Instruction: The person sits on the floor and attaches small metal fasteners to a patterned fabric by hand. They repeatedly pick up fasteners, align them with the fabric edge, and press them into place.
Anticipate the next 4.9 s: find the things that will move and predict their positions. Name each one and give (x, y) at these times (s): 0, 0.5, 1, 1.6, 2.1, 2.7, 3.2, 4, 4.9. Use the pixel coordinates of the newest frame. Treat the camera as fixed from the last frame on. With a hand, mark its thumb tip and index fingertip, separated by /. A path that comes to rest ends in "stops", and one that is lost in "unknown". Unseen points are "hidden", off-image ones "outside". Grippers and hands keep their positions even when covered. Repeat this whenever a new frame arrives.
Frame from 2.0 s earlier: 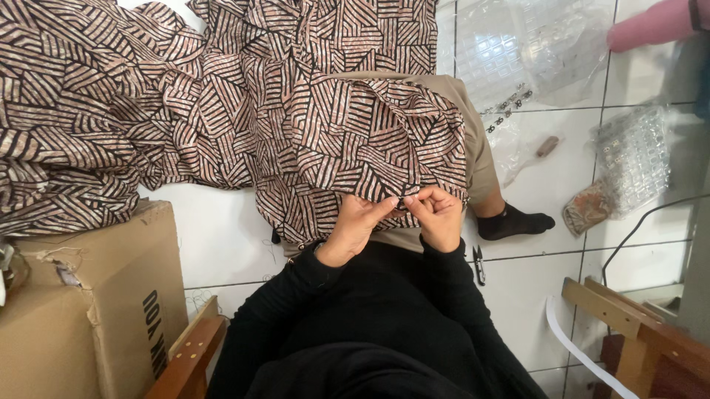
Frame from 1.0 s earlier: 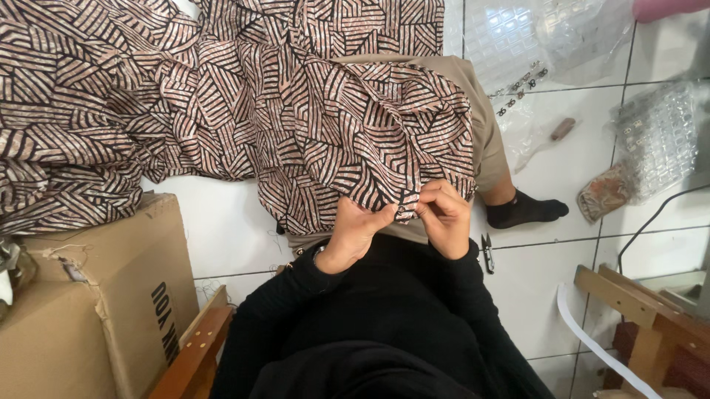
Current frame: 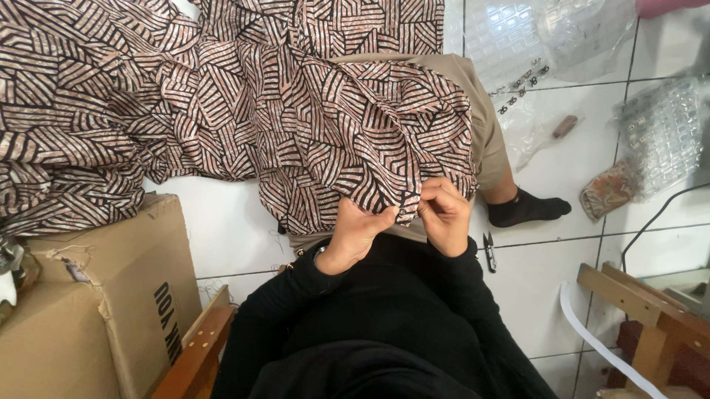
sewing needle with thread: (420, 198) (420, 199) (420, 199) (419, 199) (418, 199) (398, 206) (395, 203) hidden (403, 211)
left hand: (395, 211)/(390, 186) (394, 211)/(390, 185) (395, 211)/(391, 188) (395, 209)/(394, 190) (395, 208)/(393, 189) (393, 205)/(391, 192) (391, 204)/(386, 200) (379, 195)/(375, 196) (384, 220)/(380, 182)
right hand: (415, 197)/(416, 196) (413, 199)/(414, 197) (412, 199)/(412, 198) (410, 201)/(412, 198) (409, 201)/(409, 199) (405, 208)/(407, 205) (405, 205)/(403, 203) (659, 261)/(670, 255) (414, 210)/(415, 204)

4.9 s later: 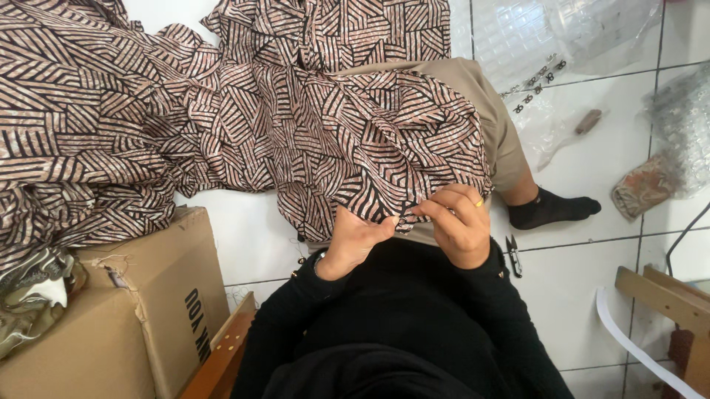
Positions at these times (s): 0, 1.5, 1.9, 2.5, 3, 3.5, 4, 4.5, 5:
sewing needle with thread: (412, 211) (408, 216) (406, 216) (588, 285) (581, 227) (419, 210) (414, 210) (414, 213) (413, 216)
left hand: (395, 221)/(388, 185) (398, 223)/(395, 195) (396, 221)/(392, 198) (390, 207)/(384, 183) (396, 215)/(392, 187) (398, 219)/(395, 195) (400, 220)/(397, 203) (401, 222)/(399, 202) (403, 226)/(397, 219)
right hand: (423, 208)/(422, 202) (419, 207)/(414, 207) (416, 209)/(412, 208) (613, 271)/(605, 268) (579, 227)/(586, 229) (438, 214)/(425, 207) (437, 215)/(423, 205) (435, 212)/(421, 206) (432, 207)/(419, 212)

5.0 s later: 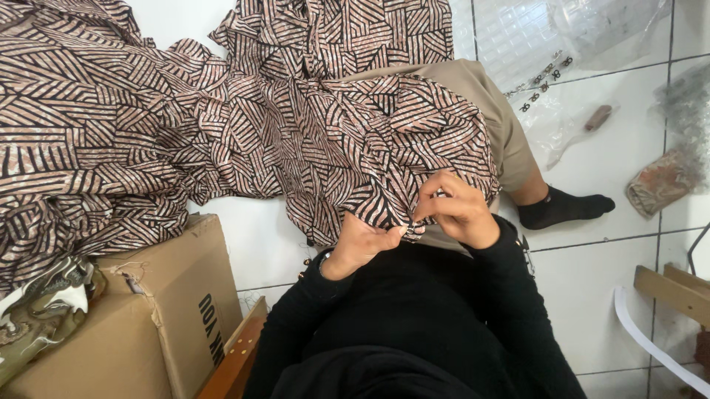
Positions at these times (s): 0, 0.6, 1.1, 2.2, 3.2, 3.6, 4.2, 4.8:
brown and black patterned garment: (374, 131) (369, 134) (355, 137) (351, 137) (350, 133) (351, 134) (355, 130) (351, 136)
sewing needle with thread: (413, 219) (405, 224) (447, 225) (436, 209) (417, 207) (420, 210) (412, 206) (416, 219)
left hand: (404, 229)/(397, 223) (405, 217)/(399, 210) (402, 207)/(391, 173) (409, 219)/(405, 193) (409, 222)/(405, 209) (410, 224)/(404, 216) (410, 209)/(404, 198) (417, 220)/(408, 206)
right hand: (432, 209)/(418, 215) (423, 218)/(411, 218) (451, 220)/(459, 217) (459, 207)/(444, 203) (440, 203)/(419, 203) (442, 199)/(422, 207) (432, 202)/(417, 201) (433, 215)/(423, 225)

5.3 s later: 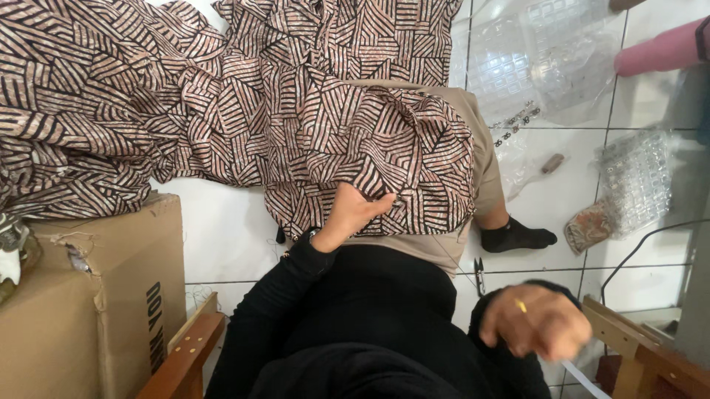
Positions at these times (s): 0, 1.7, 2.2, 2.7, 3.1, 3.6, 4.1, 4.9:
brown and black patterned garment: (358, 135) (360, 134) (372, 108) (355, 110) (363, 111) (357, 113) stops
sewing needle with thread: hidden hidden (587, 125) (513, 245) (421, 185) (408, 182) (402, 187) (399, 189)
left hand: (392, 198)/(385, 187) (395, 213)/(391, 202) (373, 158)/(378, 165) (361, 146)/(360, 158) (390, 184)/(386, 177) (389, 186)/(383, 190) stops

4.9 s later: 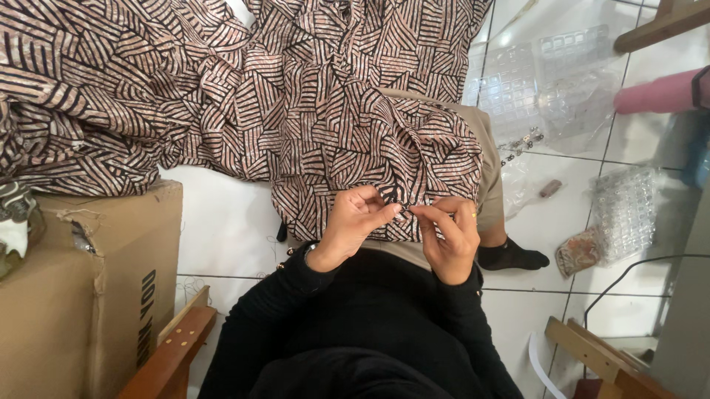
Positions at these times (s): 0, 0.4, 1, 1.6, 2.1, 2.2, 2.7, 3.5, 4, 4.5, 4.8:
brown and black patterned garment: (369, 131) (371, 129) (378, 128) (388, 130) (389, 132) (389, 133) (385, 135) (387, 132) (401, 139) (394, 139) (403, 140)
sewing needle with thread: (408, 208) (409, 205) (409, 203) (408, 202) (407, 202) (406, 202) (405, 206) (412, 207) (420, 216) (591, 353) (471, 242)
left hand: (397, 208)/(395, 207) (397, 206)/(395, 207) (391, 207)/(389, 205) (390, 207)/(386, 208) (390, 208)/(386, 208) (390, 208)/(386, 208) (390, 210)/(388, 199) (411, 222)/(416, 201) (399, 212)/(398, 207) (375, 178)/(376, 166) (403, 209)/(400, 198)
right hand: (416, 212)/(418, 206) (417, 211)/(418, 203) (420, 209)/(419, 201) (417, 207)/(417, 199) (415, 208)/(415, 201) (414, 209)/(415, 201) (403, 215)/(413, 202) (411, 216)/(413, 205) (429, 220)/(437, 217) (588, 338)/(609, 331) (467, 260)/(490, 238)

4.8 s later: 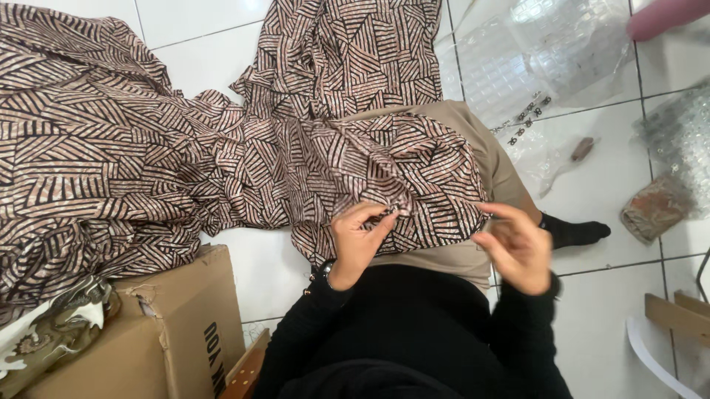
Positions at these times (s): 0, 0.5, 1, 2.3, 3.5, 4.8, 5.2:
brown and black patterned garment: (368, 155) (360, 156) (373, 160) (371, 155) (348, 155) (355, 146) (355, 143)
sewing needle with thread: (477, 222) (431, 233) (524, 201) (537, 270) (416, 193) (429, 173) (419, 187)
left hand: (394, 214)/(387, 206) (418, 230)/(428, 212) (390, 200)/(394, 191) (418, 212)/(428, 190) (399, 193)/(405, 192) (407, 196)/(404, 191) (411, 201)/(410, 196)
right hand: (480, 240)/(494, 211) (446, 227)/(435, 228) (512, 204)/(537, 194) (568, 298)/(554, 295) (420, 196)/(421, 193) (442, 168)/(432, 162) (428, 183)/(420, 181)

